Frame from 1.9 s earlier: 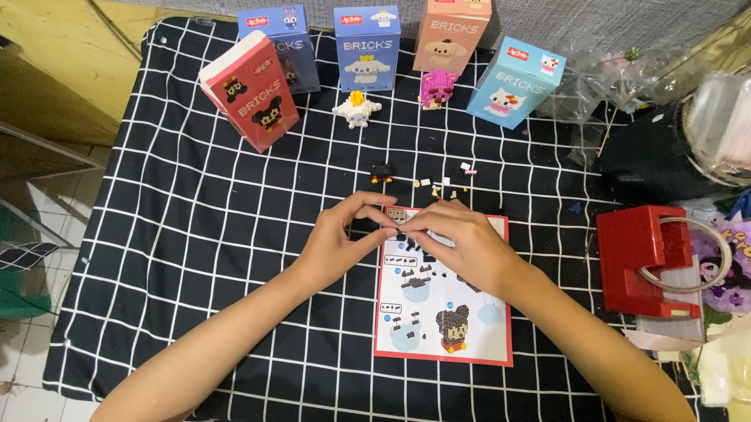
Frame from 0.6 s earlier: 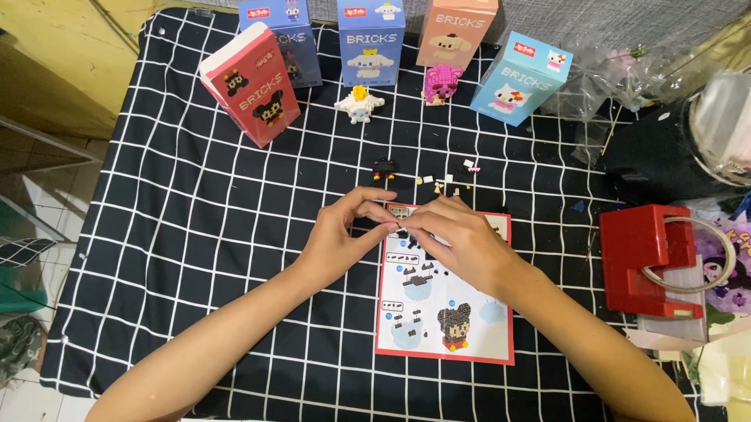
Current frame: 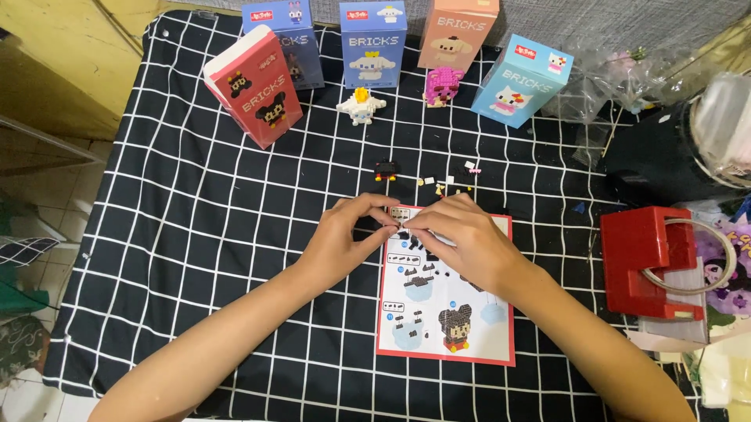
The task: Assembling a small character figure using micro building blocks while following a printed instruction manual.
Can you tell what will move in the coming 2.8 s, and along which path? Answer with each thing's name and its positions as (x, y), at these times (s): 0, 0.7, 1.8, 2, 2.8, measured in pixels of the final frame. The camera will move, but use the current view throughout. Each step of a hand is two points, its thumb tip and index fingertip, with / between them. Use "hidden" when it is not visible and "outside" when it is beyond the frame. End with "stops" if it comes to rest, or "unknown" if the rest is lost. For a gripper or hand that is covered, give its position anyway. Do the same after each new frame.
black brick figure head: hidden (498, 235) (491, 243) (491, 242) (407, 237)
left hand: (393, 230)/(399, 206) (391, 233)/(397, 224) (484, 261)/(490, 229) (484, 258)/(488, 229) (396, 244)/(410, 226)
right hand: (414, 232)/(406, 233) (461, 227)/(451, 227) (525, 243)/(514, 235) (523, 244)/(513, 234) (463, 227)/(453, 217)

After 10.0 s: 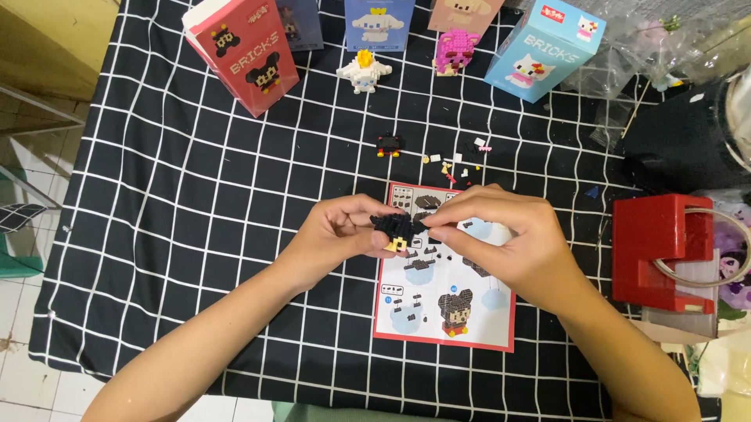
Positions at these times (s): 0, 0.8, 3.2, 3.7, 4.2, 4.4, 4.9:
black brick figure head: (397, 230) (395, 231) (374, 184) (389, 203) (384, 207) (385, 210) (380, 195)
left hand: (387, 239)/(399, 215) (386, 234)/(404, 223) (353, 186)/(367, 165) (377, 201)/(391, 182) (373, 202)/(385, 188) (376, 208)/(386, 192) (382, 216)/(383, 181)

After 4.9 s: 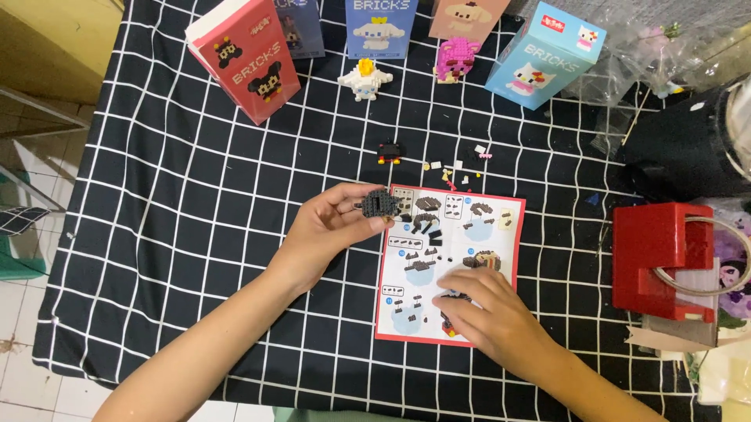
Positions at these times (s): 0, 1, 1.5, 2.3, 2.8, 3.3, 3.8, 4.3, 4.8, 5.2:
black brick figure head: (379, 205) (400, 263) (408, 271) (412, 291) stops
left hand: (381, 226)/(382, 191) (396, 283)/(404, 247) (407, 293)/(413, 253) (409, 306)/(410, 278) (409, 311)/(401, 280) stops
right hand: (446, 314)/(436, 303) (444, 302)/(439, 293) (445, 296)/(448, 285) (445, 240)/(443, 236) (454, 239)/(449, 234) (450, 236)/(444, 233) (420, 305)/(420, 296) (414, 306)/(414, 297) stops

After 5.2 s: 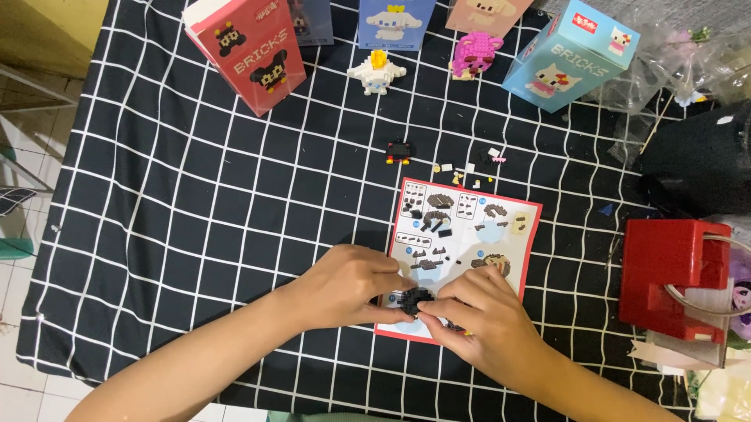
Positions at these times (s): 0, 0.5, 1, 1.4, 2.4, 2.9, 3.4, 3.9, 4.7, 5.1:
left hand: (410, 320)/(413, 287) (412, 321)/(415, 285) (412, 320)/(414, 286) (412, 321)/(413, 285) (409, 319)/(413, 286) (411, 321)/(414, 286) (412, 321)/(413, 286) (413, 321)/(414, 285) (413, 334)/(414, 293) (411, 341)/(413, 294)
right hand: (420, 316)/(423, 310) (424, 320)/(427, 298) (422, 313)/(425, 308) (425, 311)/(430, 307) (422, 308)/(426, 311) (425, 311)/(430, 308) (459, 276)/(459, 276) (467, 279)/(468, 273) (496, 276)/(490, 266) (497, 286)/(493, 274)

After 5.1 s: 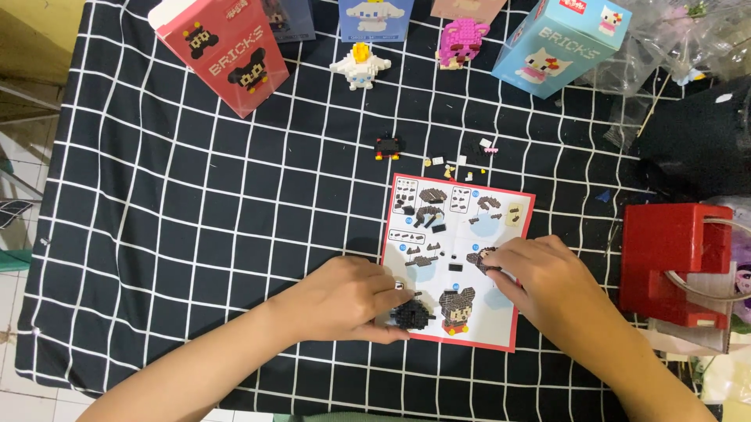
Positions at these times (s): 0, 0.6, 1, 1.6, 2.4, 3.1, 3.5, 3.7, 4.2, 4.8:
right hand: (492, 280)/(488, 268) (511, 280)/(501, 257) (511, 278)/(504, 257) (505, 283)/(496, 260) (472, 284)/(466, 274) (458, 298)/(459, 299) (437, 314)/(440, 314) (436, 313)/(439, 315) (436, 321)/(433, 310) (437, 317)/(436, 309)

